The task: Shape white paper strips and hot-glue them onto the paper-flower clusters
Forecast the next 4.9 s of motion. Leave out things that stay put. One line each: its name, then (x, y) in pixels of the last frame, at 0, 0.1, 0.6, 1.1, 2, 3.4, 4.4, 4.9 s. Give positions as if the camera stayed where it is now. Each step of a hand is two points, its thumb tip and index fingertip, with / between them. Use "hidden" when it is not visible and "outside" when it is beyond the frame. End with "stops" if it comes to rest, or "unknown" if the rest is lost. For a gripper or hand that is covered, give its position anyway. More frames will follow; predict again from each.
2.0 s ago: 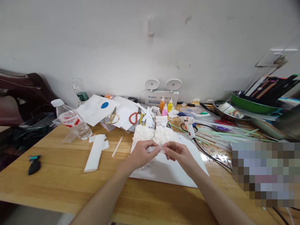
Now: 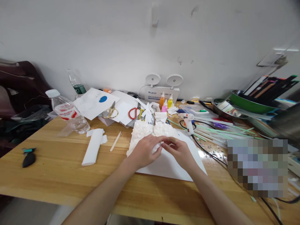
left hand: (161, 147)/(167, 138) (161, 146)/(165, 136) (160, 143)/(162, 146) (159, 143)/(161, 145) (161, 143)/(164, 144) (159, 143)/(159, 145) (159, 144)/(164, 145) (159, 145)/(165, 140)

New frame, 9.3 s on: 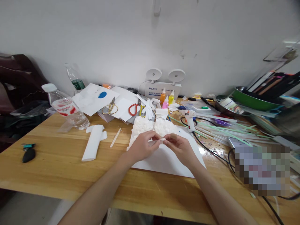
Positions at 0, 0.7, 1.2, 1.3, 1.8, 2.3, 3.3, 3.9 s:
left hand: (161, 141)/(162, 142) (160, 139)/(161, 140) (161, 139)/(163, 140) (160, 140)/(163, 140) (161, 141)/(165, 138) (161, 139)/(164, 138) (162, 139)/(163, 139) (163, 139)/(165, 136)

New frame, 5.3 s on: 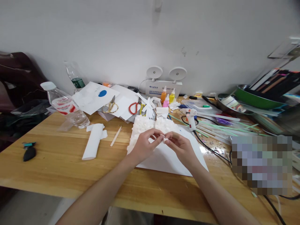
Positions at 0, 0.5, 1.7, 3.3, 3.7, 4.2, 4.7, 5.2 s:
small white paper strip: (165, 139) (165, 138) (166, 137) (157, 130) (155, 127) (156, 128) (158, 129) (159, 129)
white hot glue gun: (191, 117) (191, 117) (191, 117) (198, 115) (198, 128) (195, 133) (190, 137) (190, 137)
left hand: (164, 137)/(165, 137) (165, 137)/(167, 138) (169, 142)/(167, 135) (157, 130)/(157, 131) (155, 128)/(155, 128) (156, 128)/(155, 129) (158, 130)/(157, 130) (159, 130)/(158, 131)
right hand: (165, 140)/(165, 141) (166, 140)/(168, 140) (168, 138)/(168, 137) (194, 116)/(193, 118) (186, 133)/(184, 134) (186, 141)/(187, 146) (181, 146)/(185, 151) (181, 147)/(185, 150)

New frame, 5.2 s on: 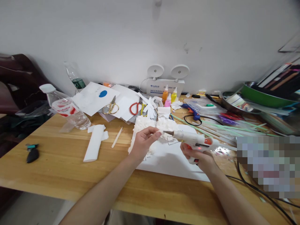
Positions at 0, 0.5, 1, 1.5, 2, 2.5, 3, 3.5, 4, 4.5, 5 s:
small white paper strip: (161, 131) (161, 132) (161, 132) (160, 131) (160, 132) (160, 131) (160, 132) (159, 131) (154, 126) (152, 125) hidden
white hot glue gun: (194, 140) (195, 139) (194, 139) (193, 141) (194, 139) (193, 141) (194, 139) (193, 139) (202, 120) (193, 115) (194, 119)
left hand: (160, 133)/(159, 133) (160, 133)/(160, 134) (160, 133)/(159, 133) (159, 132)/(159, 132) (159, 133)/(159, 132) (158, 132)/(159, 131) (159, 132)/(158, 131) (158, 132)/(158, 132) (152, 128)/(152, 127) (150, 126)/(150, 126) (148, 131)/(150, 129)
right hand: (184, 149)/(188, 153) (185, 149)/(188, 153) (185, 150)/(188, 154) (185, 151)/(188, 154) (185, 150)/(189, 153) (185, 151)/(190, 154) (185, 151)/(190, 154) (184, 149)/(189, 152) (195, 125)/(194, 122) (186, 118)/(188, 120) (201, 127)/(207, 123)

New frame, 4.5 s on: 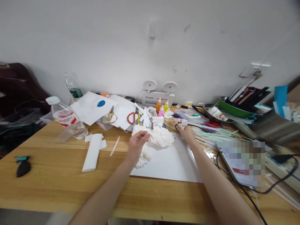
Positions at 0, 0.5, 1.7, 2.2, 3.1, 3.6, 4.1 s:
left hand: (148, 135)/(148, 134) (147, 138)/(149, 137) (133, 157)/(131, 160) (132, 159)/(135, 160) (133, 161)/(135, 160) (134, 161)/(135, 159) (132, 159)/(133, 159)
right hand: (177, 127)/(179, 128) (189, 135)/(195, 131) (196, 135)/(194, 132) stops

